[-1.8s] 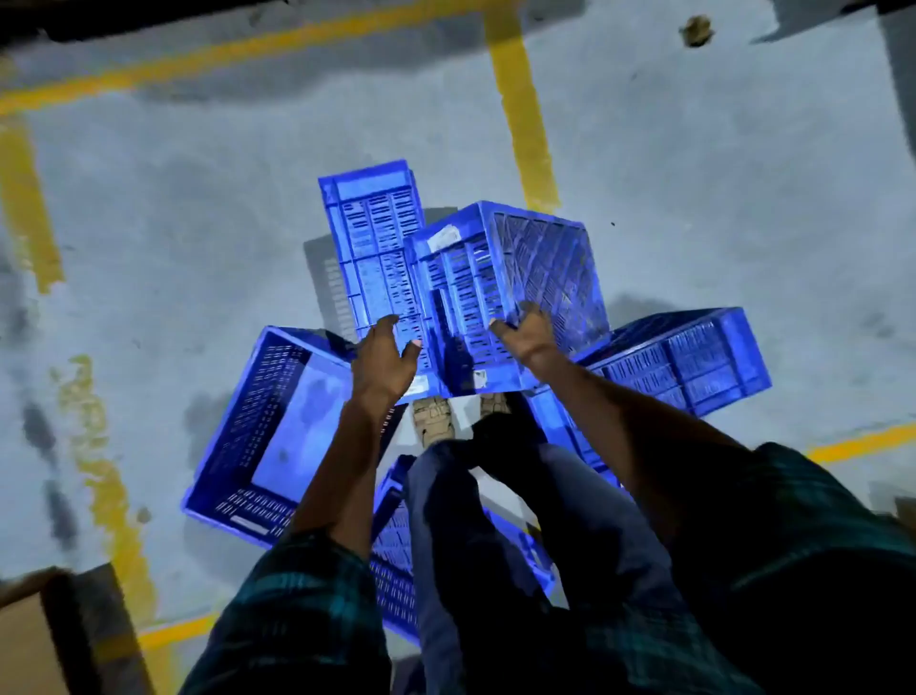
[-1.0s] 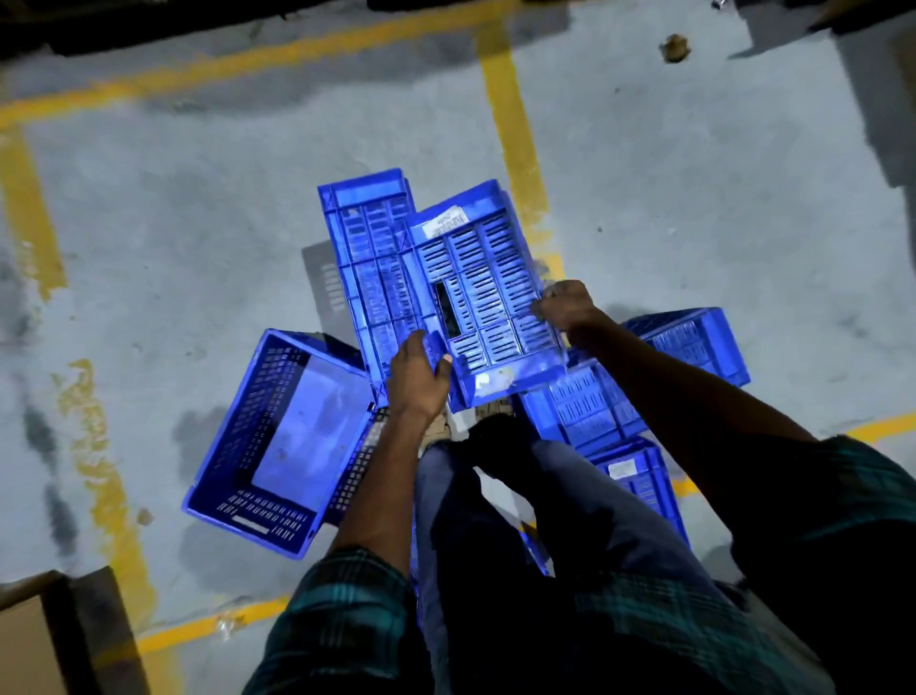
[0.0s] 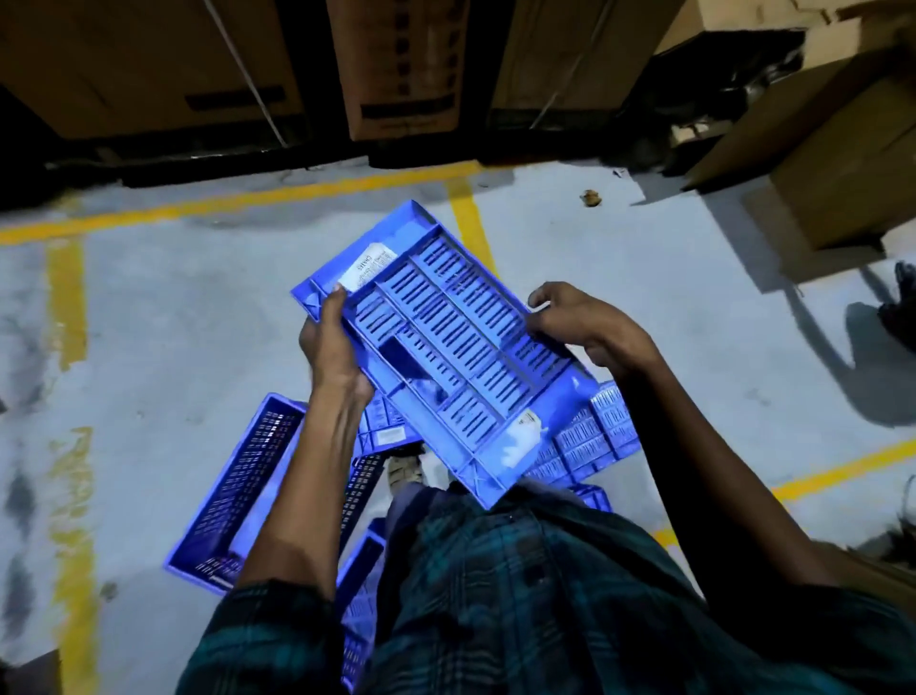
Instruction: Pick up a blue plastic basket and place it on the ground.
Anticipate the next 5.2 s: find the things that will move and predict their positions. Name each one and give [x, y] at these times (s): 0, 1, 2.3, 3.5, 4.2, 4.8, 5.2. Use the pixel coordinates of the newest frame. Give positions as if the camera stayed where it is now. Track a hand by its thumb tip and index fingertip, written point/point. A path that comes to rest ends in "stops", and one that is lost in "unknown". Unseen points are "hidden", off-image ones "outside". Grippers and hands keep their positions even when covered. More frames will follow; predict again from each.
blue basket with lattice bottom: [447, 351] [397, 268] [438, 130] [404, 217] [401, 249] [400, 243] [397, 231]
left hand: [348, 291]/[355, 295] [240, 137]/[286, 167] [345, 174]/[339, 200] [303, 138]/[306, 159] [334, 205]/[337, 216] [351, 195]/[332, 195] [366, 221]/[343, 217]
right hand: [526, 324]/[526, 307] [387, 292]/[398, 281] outside [476, 153]/[485, 162] [448, 184]/[455, 185] [441, 189]/[454, 183] [419, 207]/[430, 202]

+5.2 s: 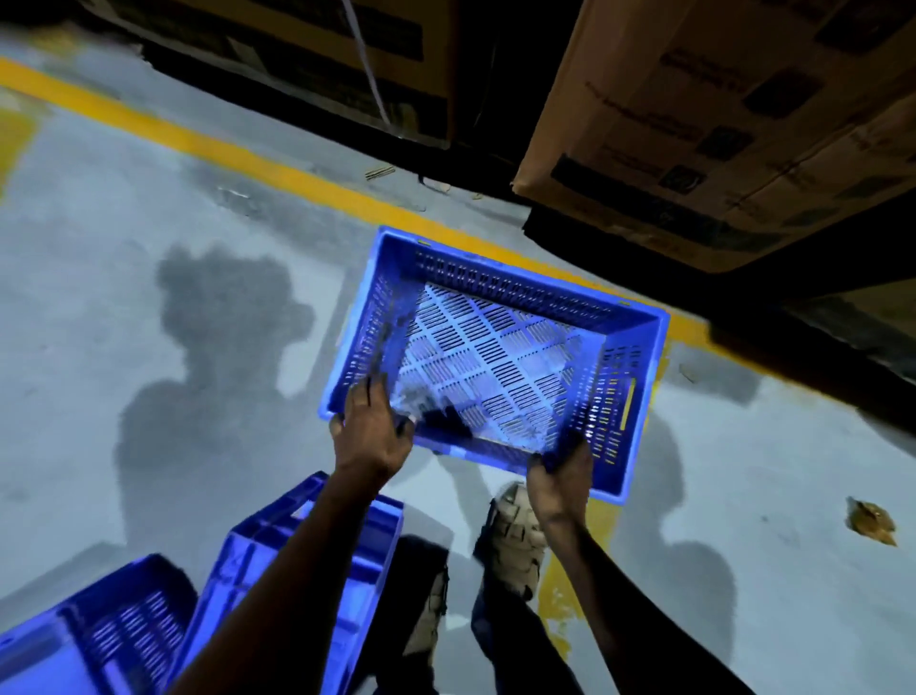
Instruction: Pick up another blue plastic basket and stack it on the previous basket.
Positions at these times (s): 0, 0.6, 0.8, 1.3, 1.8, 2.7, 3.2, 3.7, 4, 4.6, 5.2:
blue basket with lattice bottom: [494, 365] [539, 367] stops
blue basket with lattice bottom: [286, 595] [278, 672] [288, 662] [327, 646] [368, 643] outside outside outside outside hidden outside
left hand: [410, 416]/[376, 372] [261, 593]/[216, 552] [230, 625]/[177, 597] outside outside outside unknown
right hand: [534, 457]/[567, 441] [415, 576]/[426, 543] [389, 607]/[399, 572] [333, 670]/[369, 620] outside outside unknown

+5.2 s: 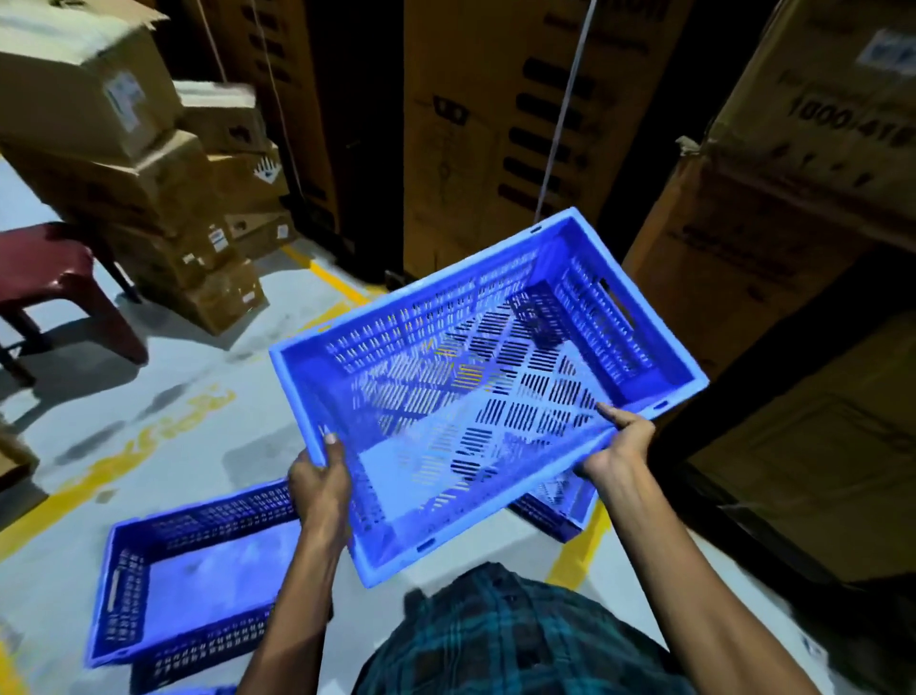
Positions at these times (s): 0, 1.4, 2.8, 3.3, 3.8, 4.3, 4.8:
blue basket with lattice bottom: [479, 394] [515, 326] [508, 329] [506, 381] [526, 428] [545, 431] [538, 427]
left hand: [327, 431]/[340, 456] [520, 262]/[497, 241] [438, 247]/[430, 251] [446, 326]/[437, 330] [477, 370]/[475, 372] [492, 384]/[490, 386] [487, 381]/[481, 383]
right hand: [596, 409]/[600, 405] [622, 421]/[615, 423] [631, 324]/[627, 328] [603, 391]/[601, 388] [607, 452]/[600, 463] [619, 442]/[614, 451] [602, 439]/[613, 449]

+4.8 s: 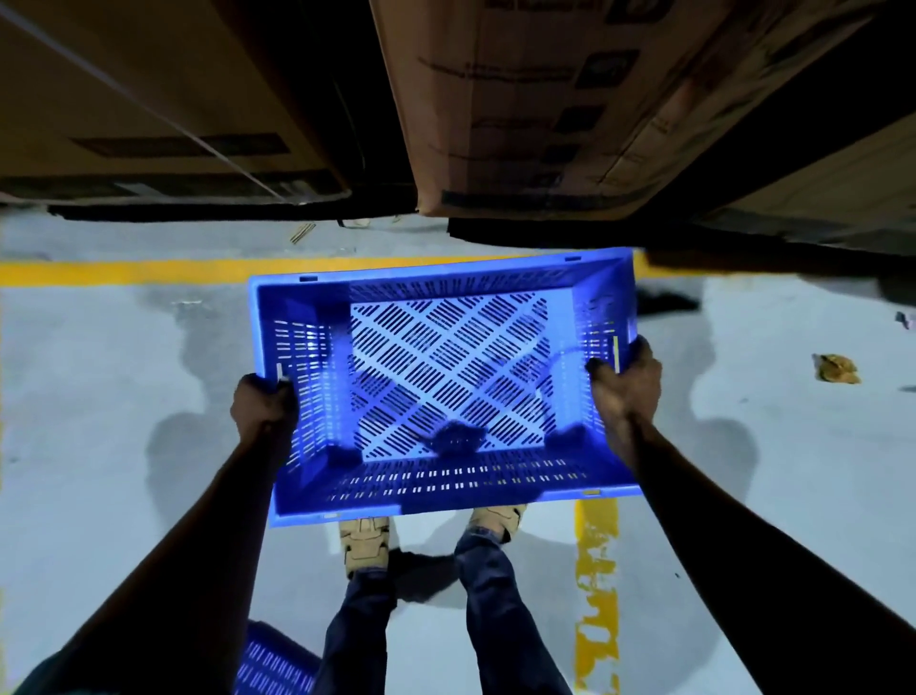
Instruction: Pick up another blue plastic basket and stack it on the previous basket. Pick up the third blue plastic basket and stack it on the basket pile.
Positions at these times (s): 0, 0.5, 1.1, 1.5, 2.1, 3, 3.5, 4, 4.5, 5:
blue basket with lattice bottom: [449, 384] [449, 376] [467, 364] [475, 362] [453, 315] stops
blue basket with solid bottom: [276, 663] [276, 663] [276, 663] [276, 663] [276, 663] [276, 663] [276, 663] [276, 663] [276, 663] outside
left hand: [286, 383]/[278, 393] [299, 436]/[274, 443] [290, 511]/[278, 509] [281, 529]/[250, 515] unknown
right hand: [591, 362]/[615, 347] [576, 429]/[640, 398] [450, 497]/[485, 471] [394, 524]/[428, 477] unknown

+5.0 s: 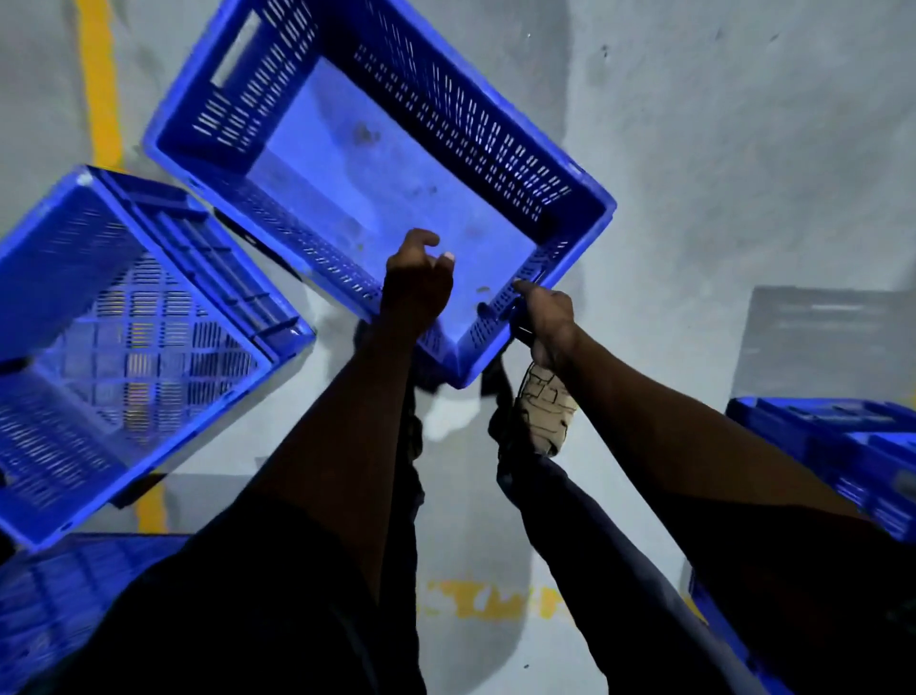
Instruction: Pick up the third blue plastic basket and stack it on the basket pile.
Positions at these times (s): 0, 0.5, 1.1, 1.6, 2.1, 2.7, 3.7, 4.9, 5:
blue basket with solid bottom: [384, 172] [412, 180] [754, 464] outside outside outside outside outside outside
left hand: [444, 256]/[434, 245] [440, 199]/[424, 186] unknown
right hand: [512, 287]/[518, 298] [529, 217]/[546, 245] unknown

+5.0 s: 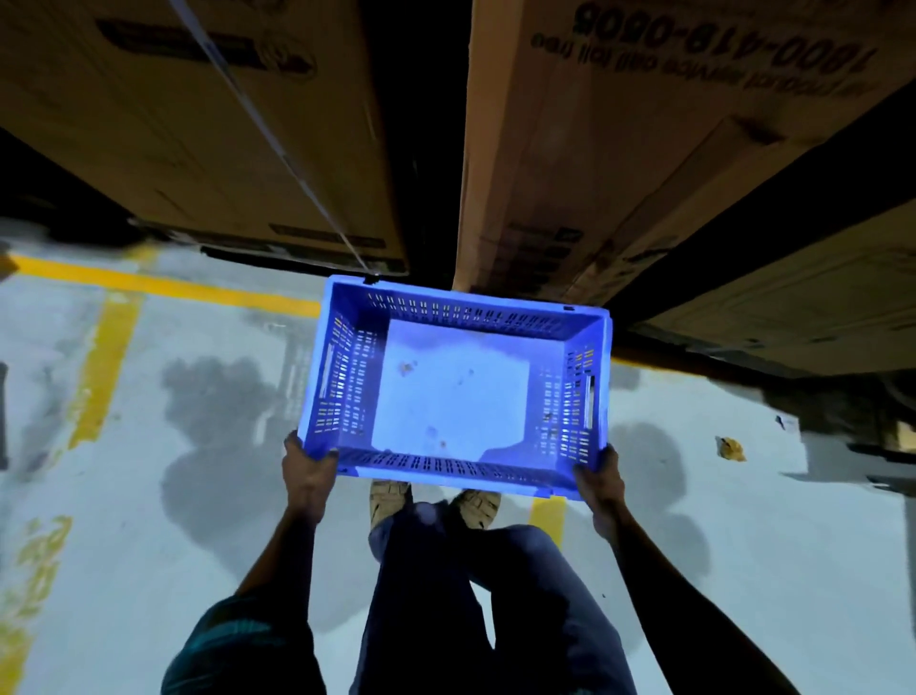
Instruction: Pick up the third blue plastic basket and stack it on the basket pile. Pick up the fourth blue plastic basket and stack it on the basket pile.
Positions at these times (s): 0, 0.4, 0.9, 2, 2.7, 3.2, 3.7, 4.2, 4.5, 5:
blue basket with solid bottom: [458, 390] [461, 394] [467, 390] [464, 389] [466, 402] [463, 404] [458, 409] [448, 404] stops
left hand: [336, 452]/[307, 439] [336, 470]/[314, 450] [359, 468]/[321, 452] [349, 467]/[323, 447] [365, 525]/[336, 485] [395, 539]/[357, 487] [368, 532]/[350, 498] [473, 600]/[484, 549] outside/[541, 668] outside/[490, 662]
right hand: [578, 470]/[589, 452] [595, 489]/[601, 454] [599, 481]/[606, 462] [590, 495]/[602, 475] [476, 527]/[488, 481] [494, 531]/[509, 492] [445, 522]/[445, 505] [560, 685]/[562, 645] outside outside

